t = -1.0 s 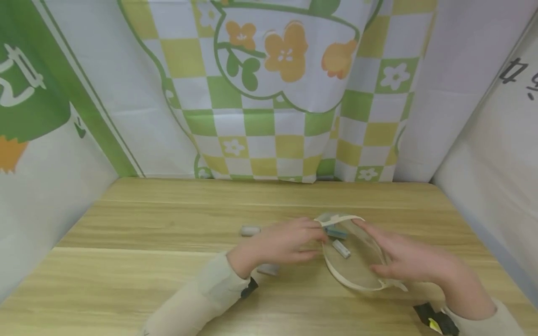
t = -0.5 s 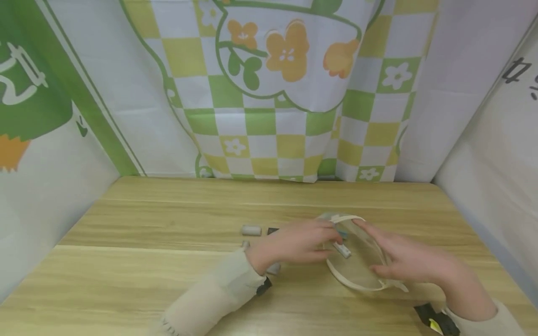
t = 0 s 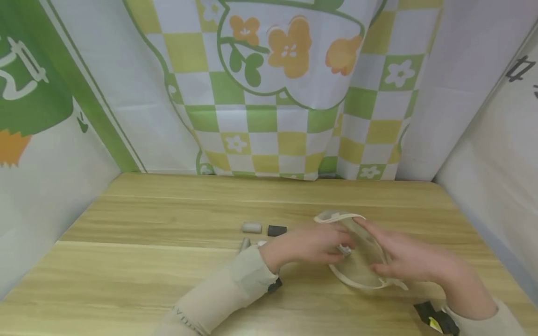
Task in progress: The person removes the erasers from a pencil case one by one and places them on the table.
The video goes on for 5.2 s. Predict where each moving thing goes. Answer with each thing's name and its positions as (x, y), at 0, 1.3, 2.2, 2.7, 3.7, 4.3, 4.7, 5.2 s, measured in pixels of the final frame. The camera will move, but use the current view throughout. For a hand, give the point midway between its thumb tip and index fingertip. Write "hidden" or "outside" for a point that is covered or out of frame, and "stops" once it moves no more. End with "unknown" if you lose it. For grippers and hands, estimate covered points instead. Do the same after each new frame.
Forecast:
small white eraser: (346, 249) (345, 250) (339, 259) (339, 259) (342, 258) (340, 260) (336, 260) (328, 263)
left hand: (338, 249) (339, 251) (331, 258) (331, 257) (334, 255) (332, 258) (328, 258) (320, 261)

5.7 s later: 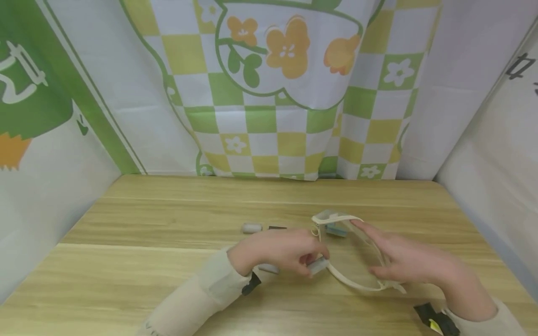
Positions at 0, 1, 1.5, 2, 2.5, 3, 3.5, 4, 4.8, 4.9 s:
small white eraser: (318, 266) (289, 260) (272, 260) (250, 262) (234, 259) (227, 249) stops
left hand: (311, 264) (284, 260) (267, 261) (243, 262) (231, 258) (224, 248) stops

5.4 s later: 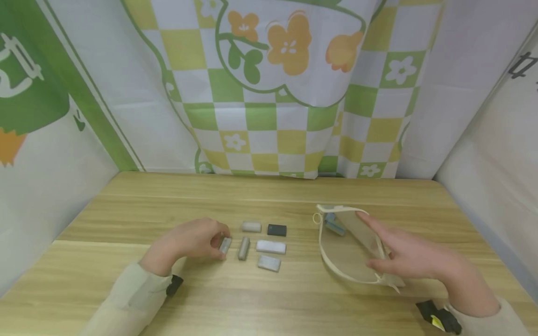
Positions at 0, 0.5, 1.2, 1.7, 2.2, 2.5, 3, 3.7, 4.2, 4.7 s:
teal eraser: (335, 228) (335, 228) (335, 228) (335, 228) (335, 228) (335, 228) hidden hidden hidden (340, 252)
left hand: (222, 245) (225, 239) (251, 231) (280, 225) (310, 228) (323, 236) (335, 238) (337, 241) (337, 243) (330, 249)
right hand: (350, 232) (349, 233) (349, 234) (348, 235) (348, 235) (347, 236) (347, 237) (344, 239) stops

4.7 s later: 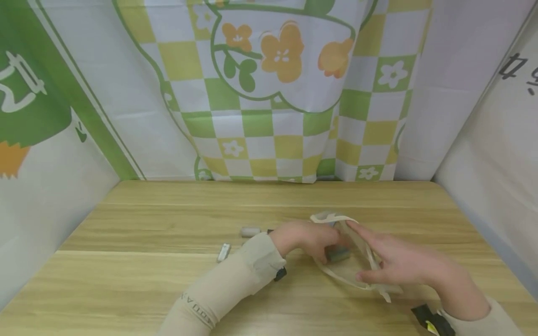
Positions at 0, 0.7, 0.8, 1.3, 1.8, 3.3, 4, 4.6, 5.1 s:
teal eraser: (338, 255) (337, 264) (337, 264) (340, 265) (341, 261) (327, 245) (315, 241) (300, 239) (288, 238)
left hand: (329, 252) (327, 259) (328, 258) (331, 261) (332, 258) (318, 241) (307, 239) (294, 236) (282, 236)

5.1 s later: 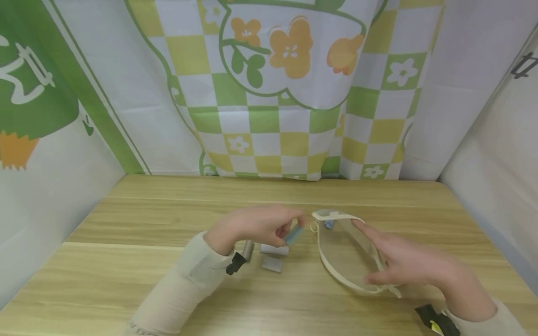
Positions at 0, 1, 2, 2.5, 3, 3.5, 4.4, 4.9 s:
teal eraser: (293, 235) (270, 235) (254, 233) (249, 231) (246, 227) (243, 223) (239, 221) (239, 223)
left hand: (287, 233) (264, 234) (248, 232) (243, 230) (240, 227) (238, 224) (232, 220) (233, 222)

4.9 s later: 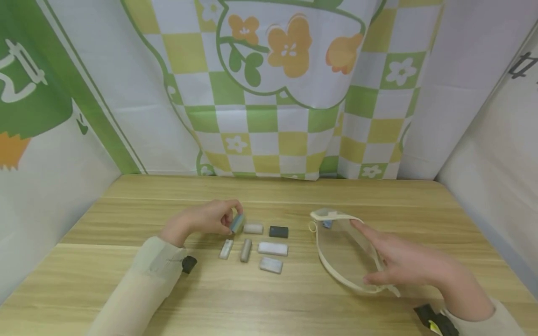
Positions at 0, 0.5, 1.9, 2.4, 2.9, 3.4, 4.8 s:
left hand: (231, 223) (230, 224) (228, 226) (229, 221) (238, 215) (263, 218) (329, 235)

